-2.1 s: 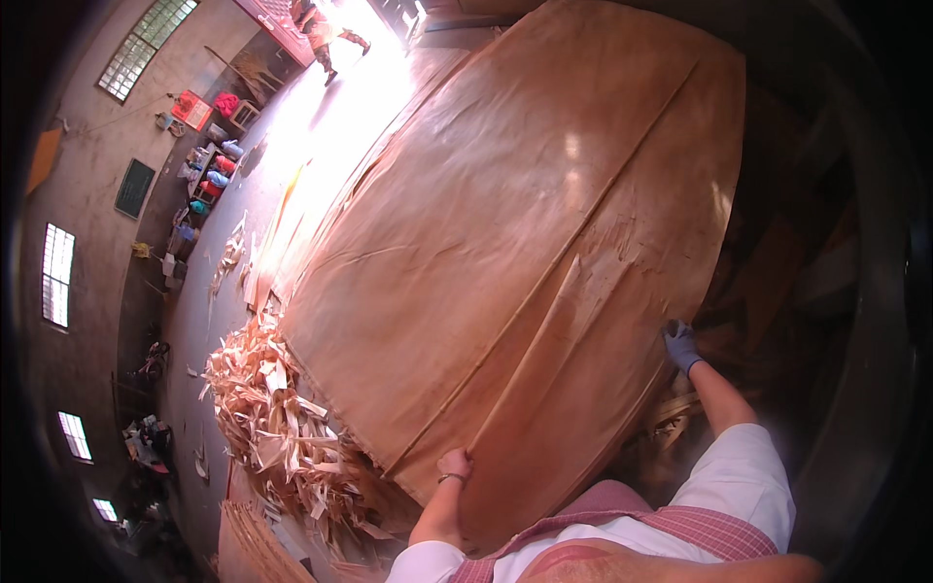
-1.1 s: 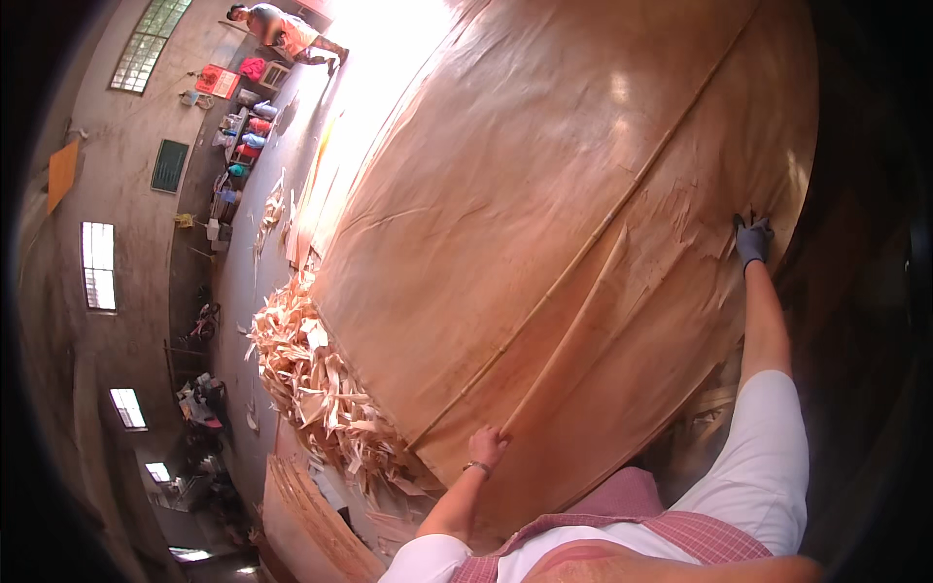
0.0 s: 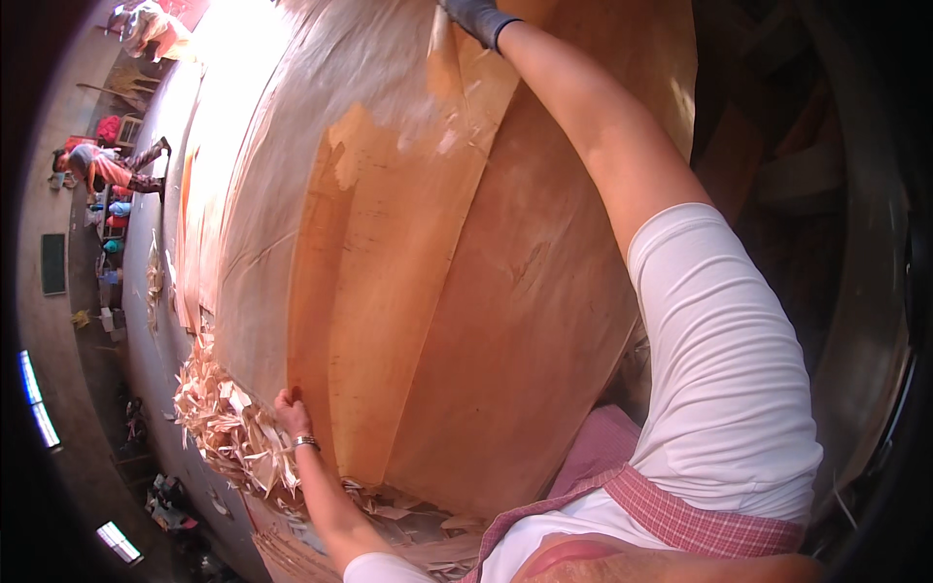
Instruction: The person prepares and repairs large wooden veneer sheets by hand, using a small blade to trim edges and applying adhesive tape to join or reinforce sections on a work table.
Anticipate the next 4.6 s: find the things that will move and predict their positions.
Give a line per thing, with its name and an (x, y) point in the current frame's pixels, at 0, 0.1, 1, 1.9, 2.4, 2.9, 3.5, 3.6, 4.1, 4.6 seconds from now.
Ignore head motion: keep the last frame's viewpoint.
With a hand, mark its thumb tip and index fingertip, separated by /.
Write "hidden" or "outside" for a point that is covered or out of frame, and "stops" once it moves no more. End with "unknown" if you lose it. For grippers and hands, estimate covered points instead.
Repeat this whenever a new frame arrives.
large wood veneer sheet: (401, 233) (385, 238) (340, 300) (316, 344) (316, 344) (309, 359) (270, 345) (258, 320) (267, 319) (278, 388)
small metal blade: hidden hidden (567, 418) (471, 485) hidden hidden hidden hidden hidden (430, 534)
left hand: (294, 389)/(295, 400) (283, 379)/(282, 393) (360, 430)/(337, 423) outside unknown
right hand: outside (409, 10)/(414, 5) (561, 431)/(567, 430) (468, 495)/(469, 490) (404, 536)/(415, 531) (393, 471)/(407, 466) (381, 467)/(405, 466) (386, 463)/(402, 460) (405, 483)/(422, 476) (413, 523)/(419, 529)

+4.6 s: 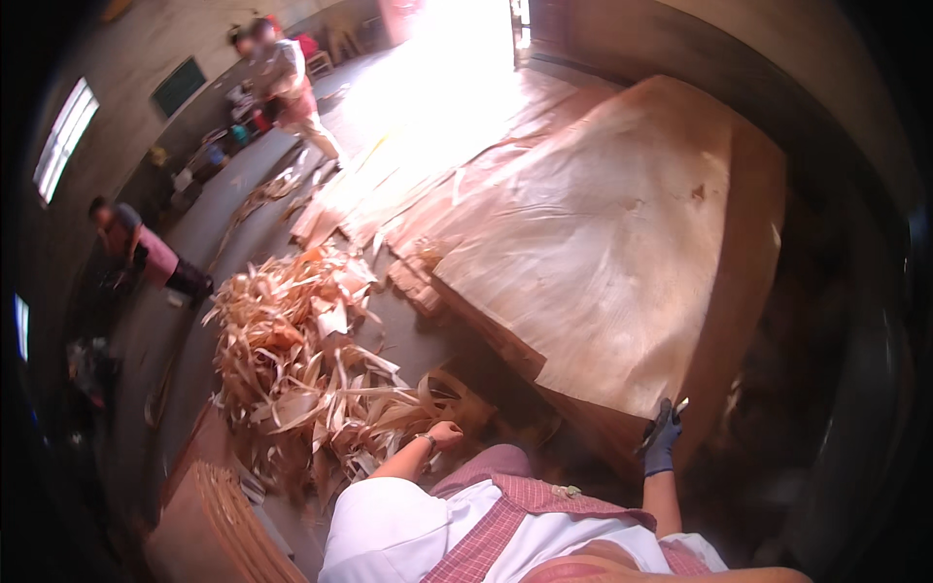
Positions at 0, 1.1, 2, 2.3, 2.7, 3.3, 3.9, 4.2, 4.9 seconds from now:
large wood veneer sheet: (612, 240) (785, 409) (855, 451) (862, 445) (858, 451) (856, 442) (855, 447) (857, 444) (859, 439)
small metal blade: (682, 405) (800, 549) hidden hidden hidden hidden hidden hidden hidden
left hand: (462, 433)/(463, 434) (643, 424)/(644, 425) (809, 475)/(804, 477) (808, 487)/(802, 491) (786, 511)/(782, 516) (794, 501)/(790, 506) stops
right hand: (666, 399)/(664, 410) (791, 550)/(790, 547) unknown

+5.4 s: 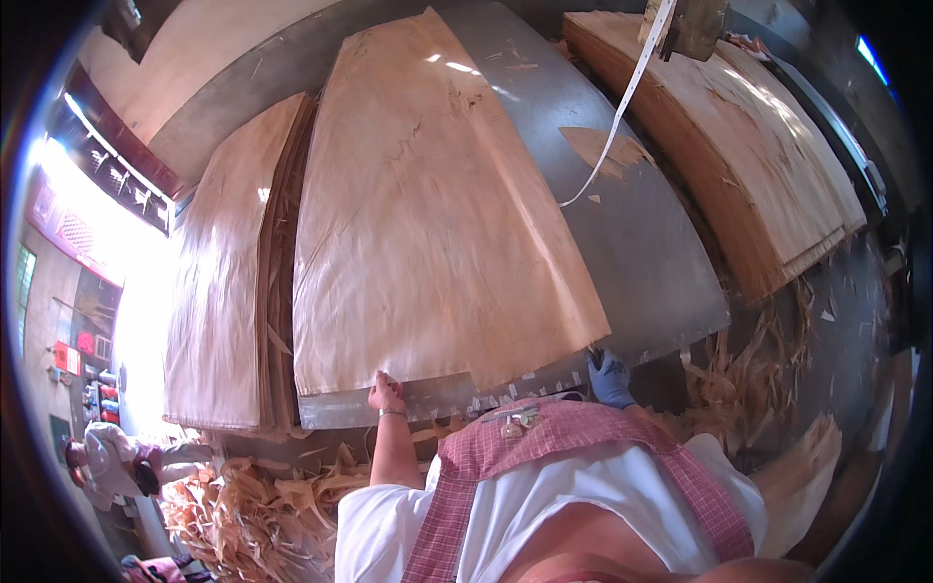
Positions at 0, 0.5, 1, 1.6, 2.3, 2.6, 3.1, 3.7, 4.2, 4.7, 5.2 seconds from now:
large wood veneer sheet: (430, 211) (427, 216) (438, 210) (445, 217) (506, 207) (507, 217) (472, 241) (580, 171) stops
long thin bamboo stick: (592, 350) (596, 350) (600, 350) (650, 333) (697, 314) (676, 209) (594, 181) (574, 218) (557, 249) stops
small metal blade: hidden hidden hidden (629, 332) hidden hidden hidden hidden hidden (592, 232) (612, 143)
left hand: (376, 371)/(382, 379) (396, 368)/(402, 378) (391, 374)/(394, 382) (394, 369)/(400, 377) (385, 372)/(391, 379) (385, 371)/(391, 378) (404, 366)/(419, 368) (615, 358)/(628, 358) (585, 221)/(699, 244) (493, 364)/(488, 365) (632, 161)/(623, 159)
right hand: (588, 362)/(599, 359) (566, 358)/(578, 352) (588, 378)/(595, 379) (618, 340)/(613, 348) (691, 342)/(698, 340) (727, 341)/(734, 340) (672, 321)/(673, 333) (641, 323)/(650, 314) (616, 326)/(622, 325) (600, 234)/(596, 229) (607, 151)/(590, 155)

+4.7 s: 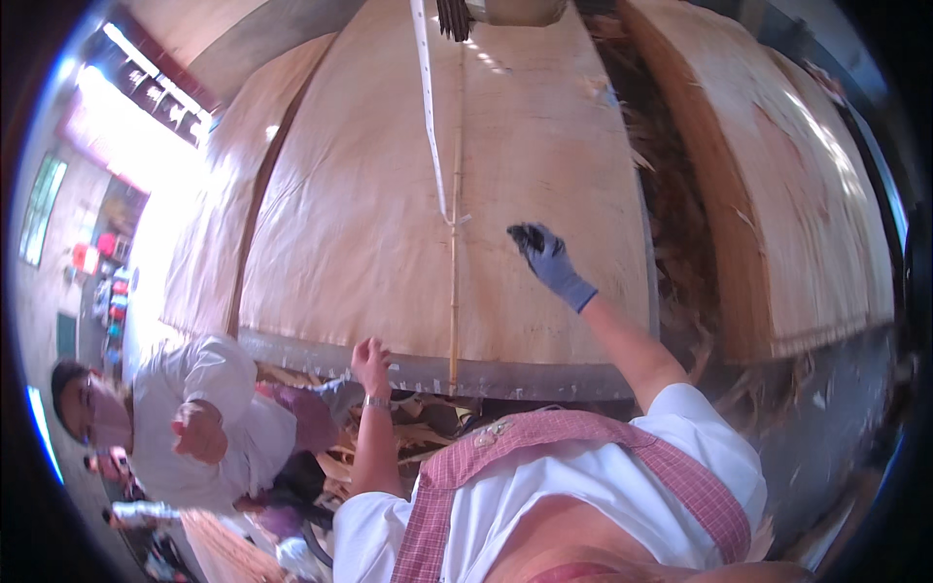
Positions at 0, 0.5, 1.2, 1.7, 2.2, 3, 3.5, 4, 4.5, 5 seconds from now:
white paper tape strip: (433, 146) (520, 139) (770, 518) (787, 468) (606, 489) (483, 419) (416, 405) (365, 391) (364, 477) (502, 536)
small metal blade: (520, 233) (533, 139) (714, 337) hidden hidden hidden hidden hidden (439, 387) hidden
left hand: (376, 330)/(376, 329) (507, 172)/(509, 166) (599, 403)/(615, 348) (740, 386)/(706, 315) (586, 444)/(576, 442) (409, 403)/(404, 407) (400, 363)/(393, 364) (332, 415)/(329, 421) (357, 524)/(357, 530) (487, 554)/(473, 559)
right hand: (529, 239)/(527, 232) (512, 150)/(496, 150) (673, 398)/(652, 388) (698, 391)/(694, 368) (586, 443)/(552, 413) (548, 414)/(543, 406) (441, 396)/(441, 382) (424, 371)/(426, 364) (429, 399)/(424, 403) (526, 516)/(521, 520)

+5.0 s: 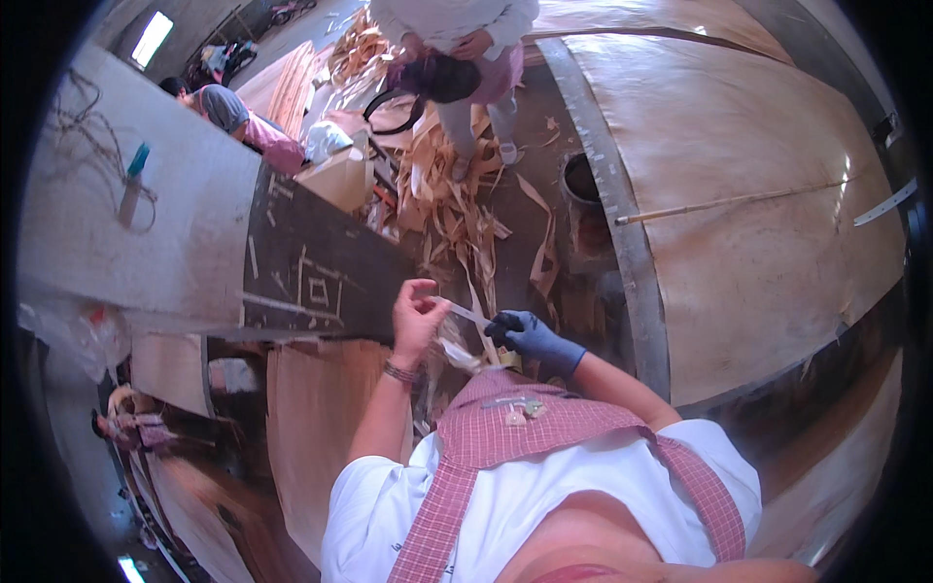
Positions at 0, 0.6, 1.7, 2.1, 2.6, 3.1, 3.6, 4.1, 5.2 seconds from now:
white paper tape strip: (469, 315) (342, 390) (357, 506) (353, 544) (410, 552) (430, 544) stops
narrow wood veneer sheet: (321, 423) (321, 423) (321, 423) (321, 423) (321, 423) (321, 423) (290, 490) (295, 499) (508, 522)
left hand: (446, 303)/(434, 290) (327, 407)/(320, 403) (313, 509)/(313, 504) (300, 518)/(306, 514) (289, 490)/(294, 487) (369, 469)/(355, 473) (358, 468)/(334, 464) (382, 492)/(370, 481) (413, 502)/(411, 489)
right hand: (496, 335)/(487, 332) (535, 338)/(525, 332) (352, 528)/(357, 524) (343, 570)/(342, 565) outside/(375, 571) (417, 473)/(420, 464) (446, 479)/(450, 471) (388, 480)/(371, 468) (578, 512)/(586, 497)

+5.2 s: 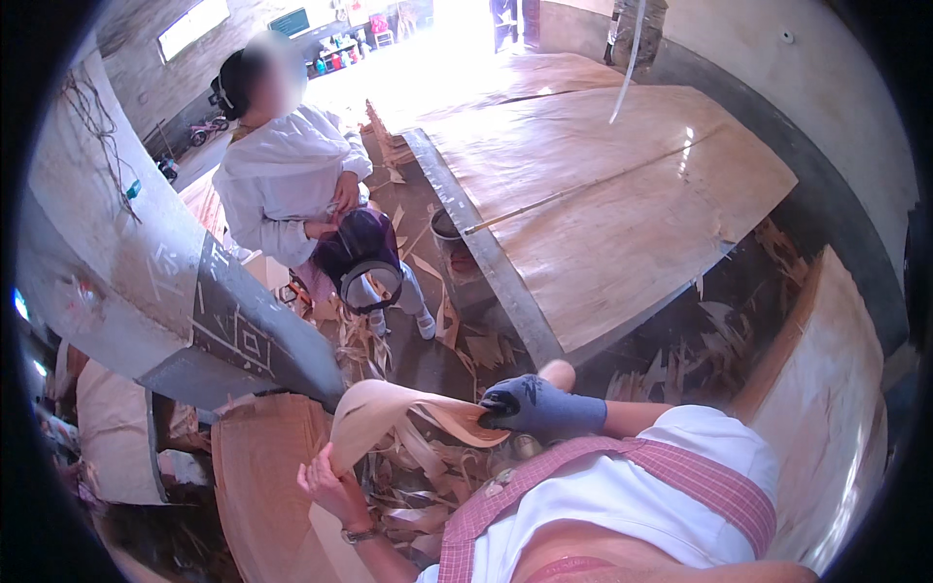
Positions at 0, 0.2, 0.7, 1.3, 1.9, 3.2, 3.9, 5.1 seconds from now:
narrow wood veneer sheet: (401, 401) (384, 404) (556, 306) (753, 242) (733, 181) (802, 148) (756, 163) (742, 177)
small metal blade: hidden hidden hidden (775, 278) hidden (753, 168) hidden hidden
left hand: (336, 460)/(332, 447) (317, 450)/(317, 440) (441, 376)/(435, 363) (661, 224)/(664, 219) (696, 147)/(696, 146) (736, 245)/(732, 241) (727, 190)/(724, 176) (709, 257)/(702, 245)
right hand: (486, 421)/(490, 409) (480, 418)/(480, 404) (656, 280)/(658, 273) (776, 282)/(777, 278) (776, 175)/(776, 172) (754, 168)/(752, 164) (760, 158)/(757, 153) (742, 202)/(738, 185)

